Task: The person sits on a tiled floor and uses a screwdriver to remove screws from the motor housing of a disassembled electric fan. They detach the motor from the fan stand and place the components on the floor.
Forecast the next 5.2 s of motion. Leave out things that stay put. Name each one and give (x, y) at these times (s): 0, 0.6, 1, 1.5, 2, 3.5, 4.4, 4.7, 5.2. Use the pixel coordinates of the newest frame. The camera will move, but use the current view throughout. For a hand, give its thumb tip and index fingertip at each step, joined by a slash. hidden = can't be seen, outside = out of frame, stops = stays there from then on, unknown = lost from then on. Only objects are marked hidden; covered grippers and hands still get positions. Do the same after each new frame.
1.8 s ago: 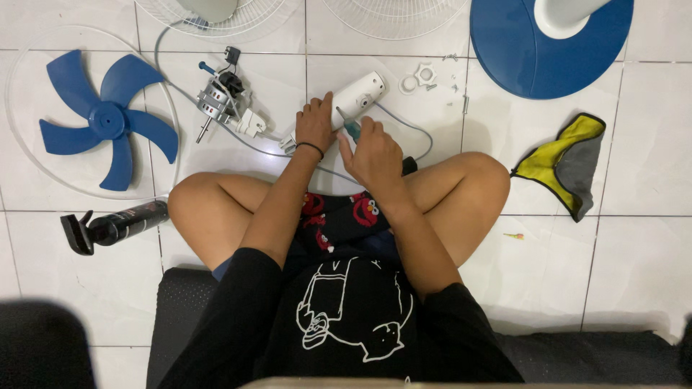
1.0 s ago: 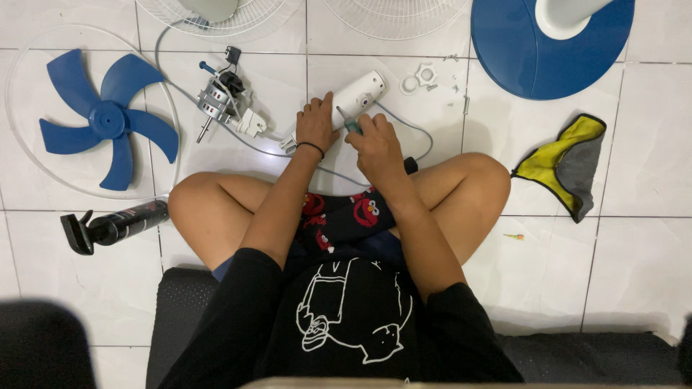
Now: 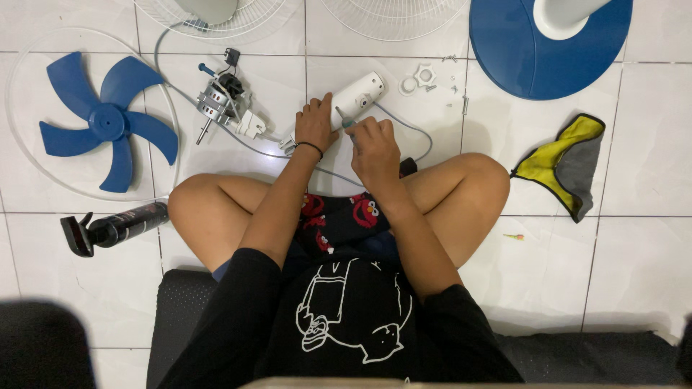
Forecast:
right hand: (357, 141)/(350, 127) (351, 142)/(357, 135) (353, 145)/(350, 127) (350, 140)/(356, 126) (341, 136)/(361, 119) (338, 136)/(365, 117) (350, 136)/(362, 117) (347, 140)/(354, 122) (359, 141)/(364, 132)

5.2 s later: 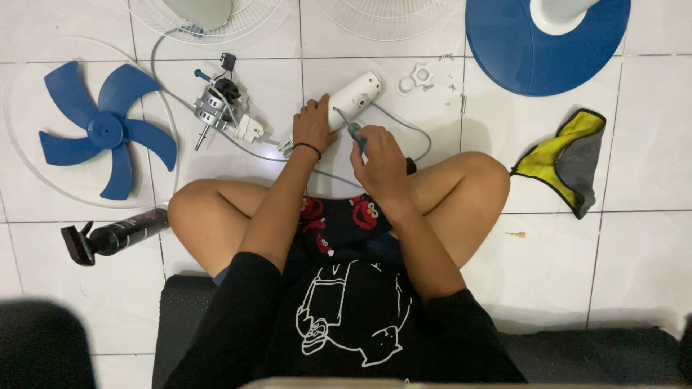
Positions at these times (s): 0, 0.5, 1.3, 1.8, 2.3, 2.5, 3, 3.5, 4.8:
teal-handled screwdriver: (354, 130) (406, 137) (441, 137) (512, 113) (507, 111) (507, 111) (460, 111) (379, 155) (359, 150)
small metal screw: hidden hidden (370, 111) (447, 105) (453, 106) (453, 108) hidden hidden hidden
left hand: (334, 137)/(326, 95) (338, 137)/(320, 93) (366, 116)/(369, 114) (439, 113)/(439, 107) (450, 110)/(450, 104) (450, 111)/(450, 103) (343, 146)/(335, 114) (334, 137)/(321, 103) (336, 142)/(328, 108)
right hand: (356, 142)/(361, 133) (418, 144)/(429, 141) (463, 143)/(473, 143) (524, 136)/(528, 142) (521, 136)/(526, 141) (520, 134)/(526, 139) (474, 128)/(487, 128) (385, 165)/(398, 153) (354, 151)/(377, 164)

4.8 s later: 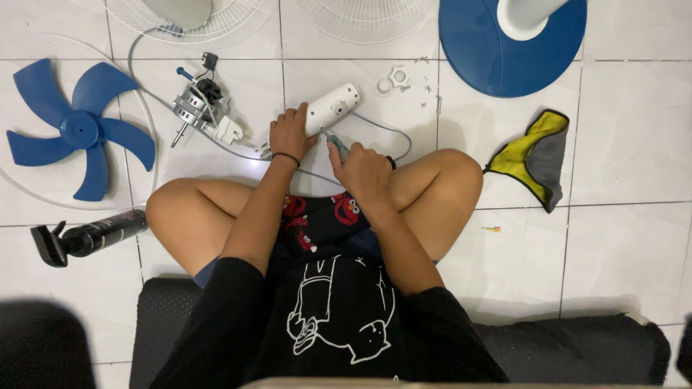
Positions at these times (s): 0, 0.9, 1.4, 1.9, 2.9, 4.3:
right hand: (330, 145)/(353, 159) (327, 153)/(343, 143) (337, 154)/(330, 145) (327, 150)/(343, 141) (329, 149)/(340, 137) (333, 147)/(333, 136)

